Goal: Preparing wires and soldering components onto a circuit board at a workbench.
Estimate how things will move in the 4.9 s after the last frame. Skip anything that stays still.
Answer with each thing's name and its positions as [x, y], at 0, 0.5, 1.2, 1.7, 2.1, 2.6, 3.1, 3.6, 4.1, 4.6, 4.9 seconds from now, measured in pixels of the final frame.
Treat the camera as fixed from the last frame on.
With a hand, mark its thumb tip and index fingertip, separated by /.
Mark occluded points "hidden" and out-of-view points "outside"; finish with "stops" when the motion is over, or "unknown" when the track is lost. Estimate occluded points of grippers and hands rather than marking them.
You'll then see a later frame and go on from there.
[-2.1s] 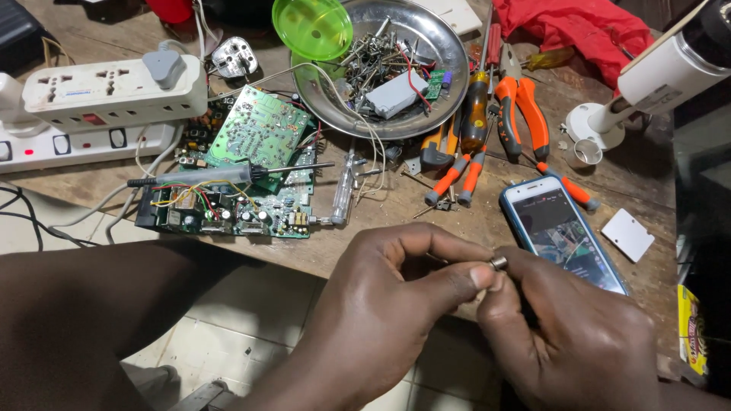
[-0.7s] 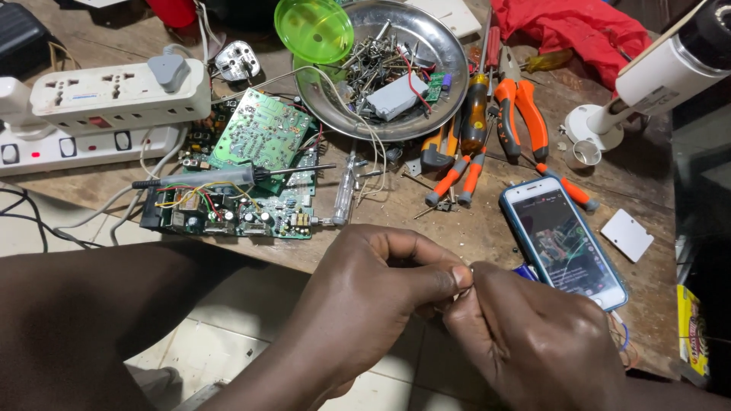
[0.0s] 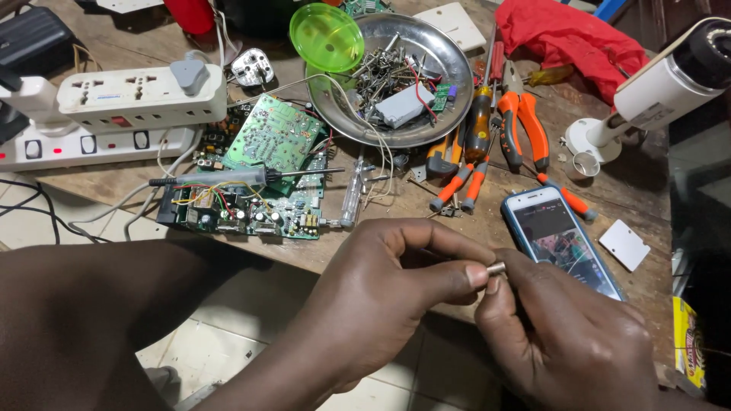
small metal barrel connector: [496, 269] [497, 277] [501, 268] [479, 275] [484, 269] [478, 253] [484, 257] [477, 259] [492, 266] [499, 271] [492, 267]
left hand: [485, 274]/[493, 263] [490, 287]/[495, 273] [493, 278]/[493, 270] [469, 275]/[459, 293] [475, 273]/[469, 288] [472, 253]/[474, 270] [478, 256]/[477, 285] [473, 270]/[471, 264] [479, 279]/[484, 274] [492, 284]/[502, 285] [483, 279]/[495, 269]
right hand: [499, 282]/[490, 263] [494, 290]/[495, 304] [500, 285]/[491, 269] [470, 294]/[479, 305] [476, 288]/[485, 300] [494, 263]/[492, 247] [485, 275]/[494, 248] [498, 267]/[492, 251] [491, 281]/[493, 265] [516, 277]/[506, 303] [498, 281]/[488, 272]

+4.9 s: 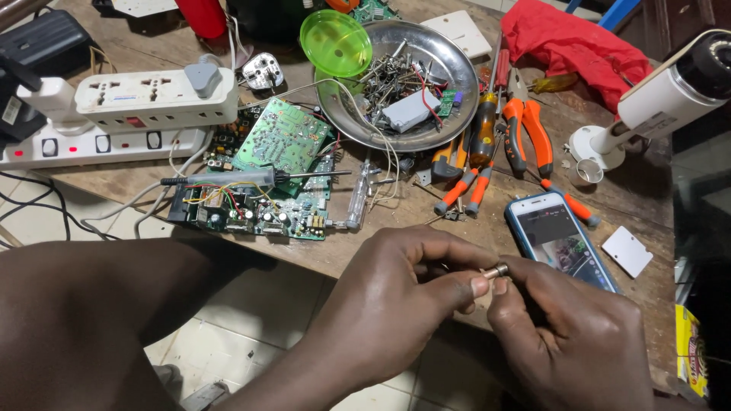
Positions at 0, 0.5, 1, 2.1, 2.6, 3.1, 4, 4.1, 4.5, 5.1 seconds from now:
small metal barrel connector: [496, 272] [497, 279] [468, 257] [473, 248] [467, 246] [468, 242] [473, 259] [471, 259] [477, 267] [472, 270]
folded piece of sandpaper: hidden hidden hidden [558, 287] [529, 260] [534, 268] [533, 286] [531, 286] [534, 288] [523, 289]
left hand: [487, 283]/[499, 273] [491, 288]/[507, 282] [469, 268]/[483, 247] [467, 250]/[478, 258] [467, 255]/[475, 248] [469, 256]/[480, 232] [461, 260]/[463, 269] [459, 259]/[460, 270] [467, 268]/[459, 275] [456, 271]/[458, 278]
right hand: [502, 285]/[492, 277] [506, 287]/[512, 320] [486, 272]/[482, 264] [507, 260]/[506, 267] [505, 259]/[506, 234] [501, 262]/[503, 245] [485, 280]/[488, 260] [483, 282]/[488, 259] [484, 280]/[489, 265] [477, 275]/[480, 269]

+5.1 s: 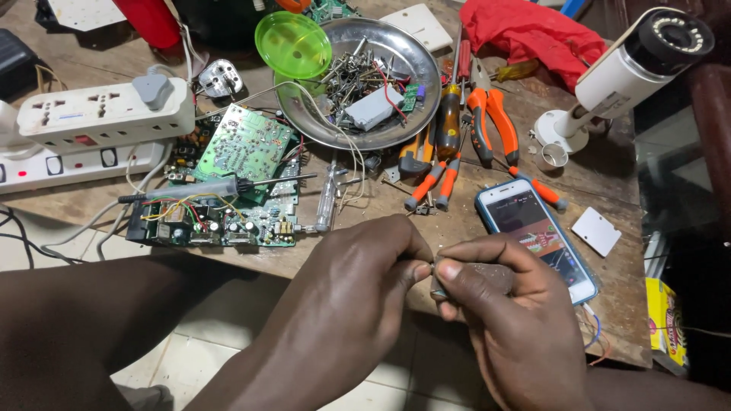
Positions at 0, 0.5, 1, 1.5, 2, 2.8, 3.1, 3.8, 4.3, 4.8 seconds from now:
small metal barrel connector: [434, 264] [436, 263] [385, 226] [376, 223] [359, 187] [362, 184] [358, 186] [362, 190] [370, 195] [369, 199]
folded piece of sandpaper: [482, 279] [491, 278] [457, 275] [445, 264] stops
left hand: [419, 266]/[421, 273] [427, 261]/[428, 273] [360, 234]/[394, 212] [357, 228]/[371, 222] [342, 193]/[373, 172] [351, 190]/[378, 176] [350, 195]/[369, 187] [351, 203]/[367, 191] [359, 202]/[381, 198] [361, 208]/[389, 201]
right hand: [446, 267]/[449, 261] [451, 271]/[454, 259] [434, 272]/[439, 248] [435, 266]/[443, 246] [482, 250]/[478, 225] [566, 228]/[562, 180] [597, 229]/[577, 212] [593, 267]/[576, 235] [605, 262]/[587, 240] [614, 254]/[598, 257]

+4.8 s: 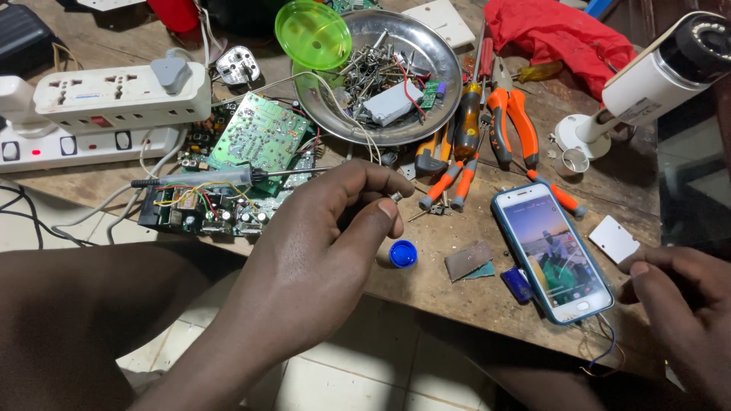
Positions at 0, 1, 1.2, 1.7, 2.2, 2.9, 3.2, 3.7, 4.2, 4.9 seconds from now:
small metal barrel connector: [395, 198] [399, 205] [400, 206] [403, 211] [400, 212] [405, 250] [410, 247] [419, 243] [428, 239] [433, 243]
folded piece of sandpaper: [469, 261] [469, 261] [469, 261] [469, 261] [455, 261] [465, 264] [442, 257] [455, 271] [469, 262] [494, 281]
left hand: [388, 206]/[415, 201] [391, 217]/[420, 208] [391, 217]/[421, 209] [395, 222]/[419, 208] [397, 223]/[415, 212] [433, 255]/[432, 262] [427, 257]/[434, 265] [425, 252]/[438, 247] [426, 241]/[449, 215] [434, 255]/[445, 233]
right hand: [638, 266]/[620, 268] [668, 236]/[676, 264] [669, 242]/[669, 249] [493, 272]/[496, 242] [457, 270]/[457, 249] [459, 263]/[447, 255] [449, 263]/[444, 260] [436, 270]/[452, 248] [474, 254]/[463, 234] [444, 263]/[447, 248]

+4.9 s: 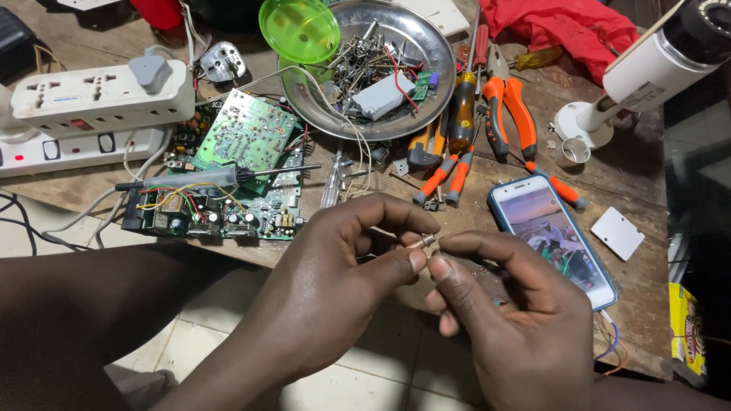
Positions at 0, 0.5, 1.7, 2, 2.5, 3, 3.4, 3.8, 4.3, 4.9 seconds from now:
small metal barrel connector: [425, 242] [430, 256] [436, 267] [432, 273] [444, 275] [452, 268] [450, 265] [458, 265] [447, 274] [446, 252]
folded piece of sandpaper: [485, 283] [484, 309] [474, 307] hidden hidden hidden hidden hidden hidden [505, 314]
left hand: [426, 254]/[438, 231] [423, 260]/[434, 253] [426, 272]/[428, 276] [422, 276]/[416, 287] [431, 282]/[423, 293] [441, 272]/[440, 284] [447, 279]/[438, 274] [452, 270]/[444, 278] [444, 281]/[434, 293] [439, 263]/[436, 255]
right hand: [437, 262]/[441, 246] [440, 259]/[444, 258] [441, 270]/[439, 274] [441, 275]/[436, 288] [456, 275]/[444, 293] [455, 276]/[454, 278] [450, 275]/[455, 263] [462, 274]/[453, 265] [447, 288]/[440, 284] [459, 264]/[453, 249]

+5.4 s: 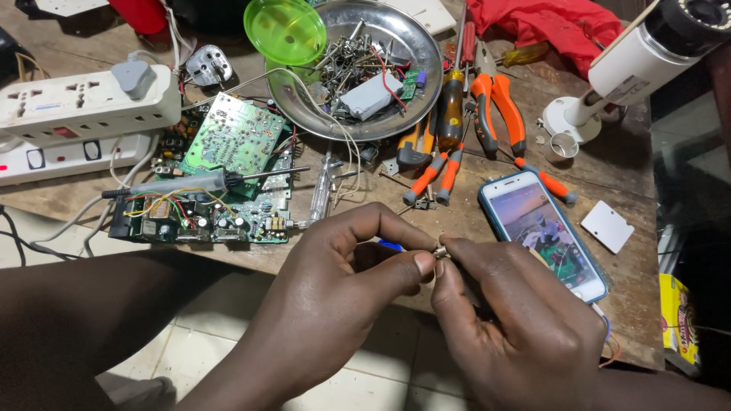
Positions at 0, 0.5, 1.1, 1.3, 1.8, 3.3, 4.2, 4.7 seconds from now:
small metal barrel connector: [439, 252] [433, 266] [436, 265] [437, 266] [437, 265] [430, 260] [421, 276] [431, 266]
left hand: [428, 259]/[433, 254] [427, 272]/[423, 285] [431, 272]/[421, 285] [429, 256]/[419, 277] [433, 269]/[427, 281] [419, 262]/[432, 282] [419, 284]/[411, 317] [427, 277]/[428, 272]
right hand: [452, 259]/[442, 252] [436, 272]/[434, 279] [438, 274]/[438, 282] [438, 274]/[432, 267] [442, 275]/[439, 277] [436, 277]/[434, 244] [425, 293]/[424, 308] [439, 279]/[436, 248]

